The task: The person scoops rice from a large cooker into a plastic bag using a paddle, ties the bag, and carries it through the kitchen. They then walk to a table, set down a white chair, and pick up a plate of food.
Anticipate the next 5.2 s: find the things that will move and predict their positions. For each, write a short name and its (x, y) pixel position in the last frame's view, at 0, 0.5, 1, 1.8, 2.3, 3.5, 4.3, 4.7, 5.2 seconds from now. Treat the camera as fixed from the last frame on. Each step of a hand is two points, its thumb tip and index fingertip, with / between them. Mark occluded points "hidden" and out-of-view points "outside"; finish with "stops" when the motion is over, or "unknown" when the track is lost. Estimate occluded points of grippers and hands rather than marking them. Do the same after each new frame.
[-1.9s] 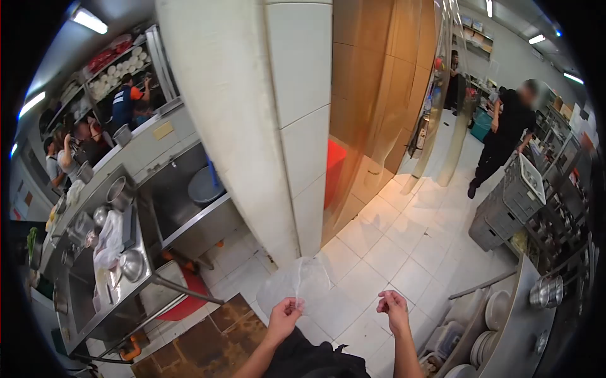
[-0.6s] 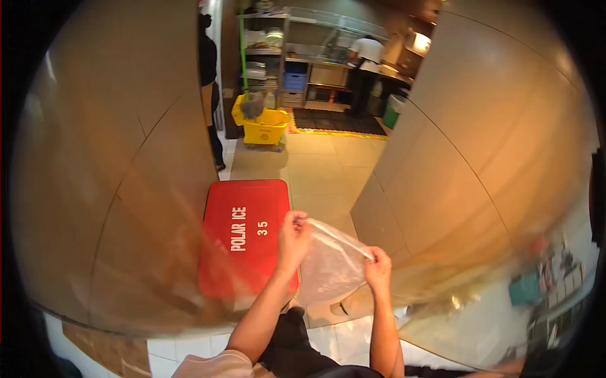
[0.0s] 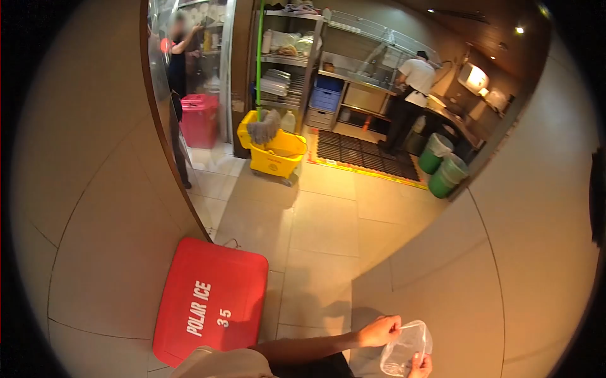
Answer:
clear plastic bag: (405, 348) (351, 188) (278, 134) (241, 86) (216, 83) (189, 64) (170, 89) (152, 107) (149, 106)
white plastic chair: hidden (159, 129) (159, 129) (159, 129) (159, 129) (159, 129) (159, 129) (153, 134) (144, 157)
left hand: (401, 325)/(397, 323) (347, 178)/(339, 180) (283, 137)/(281, 137) (234, 87)/(231, 90) (218, 58)/(215, 57) (175, 53)/(165, 51) (172, 97)/(163, 98) (165, 106)/(160, 106) (151, 127)/(148, 130)
right hand: (421, 351)/(417, 356) (361, 180)/(360, 182) (301, 129)/(300, 133) (249, 81)/(247, 84) (219, 78)/(218, 81) (196, 59)/(193, 61) (173, 87)/(172, 89) (158, 107)/(158, 110) (152, 101)/(153, 104)

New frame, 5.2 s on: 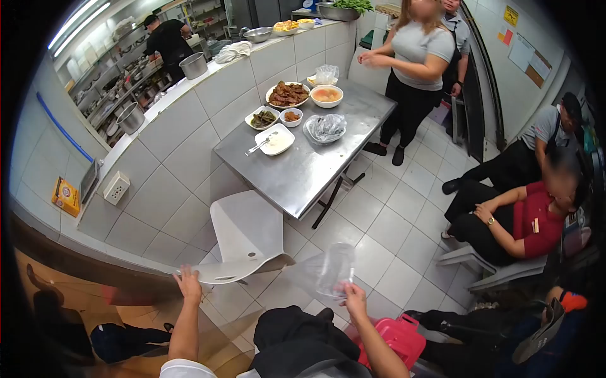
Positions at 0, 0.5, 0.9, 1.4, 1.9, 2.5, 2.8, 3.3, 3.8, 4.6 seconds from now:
clear plastic bag: (328, 272) (342, 234) (310, 193) (316, 183) (308, 193) (272, 212) (259, 223) (257, 210) (264, 198) (263, 186)
white plastic chair: (246, 248) (235, 236) stops
left hand: (197, 278)/(198, 269) (275, 235)/(272, 232) (300, 211)/(297, 212) (301, 199)/(301, 201) (298, 212)/(296, 218) (253, 228)/(252, 236) (229, 243)/(230, 249) (221, 241)/(226, 248) (231, 236)/(235, 243) (192, 233)/(185, 241)
right hand: (347, 281)/(340, 281) (346, 233)/(341, 236) (325, 196)/(320, 201) (331, 185)/(327, 189) (318, 181)/(320, 189) (287, 208)/(288, 216) (274, 222)/(275, 230) (271, 206)/(272, 214) (279, 192)/(280, 200) (276, 163)/(277, 166)

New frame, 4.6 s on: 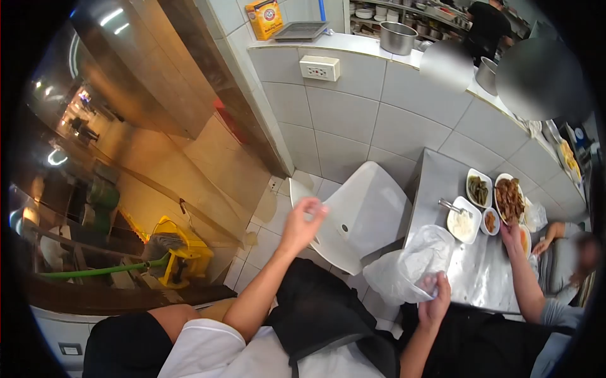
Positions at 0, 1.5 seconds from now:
clear plastic bag: (413, 266) (354, 242)
white plastic chair: (352, 219) (354, 183)
left hand: (323, 209)/(311, 199) (334, 140)/(339, 126)
right hand: (443, 272)/(439, 274) (357, 260)/(354, 254)

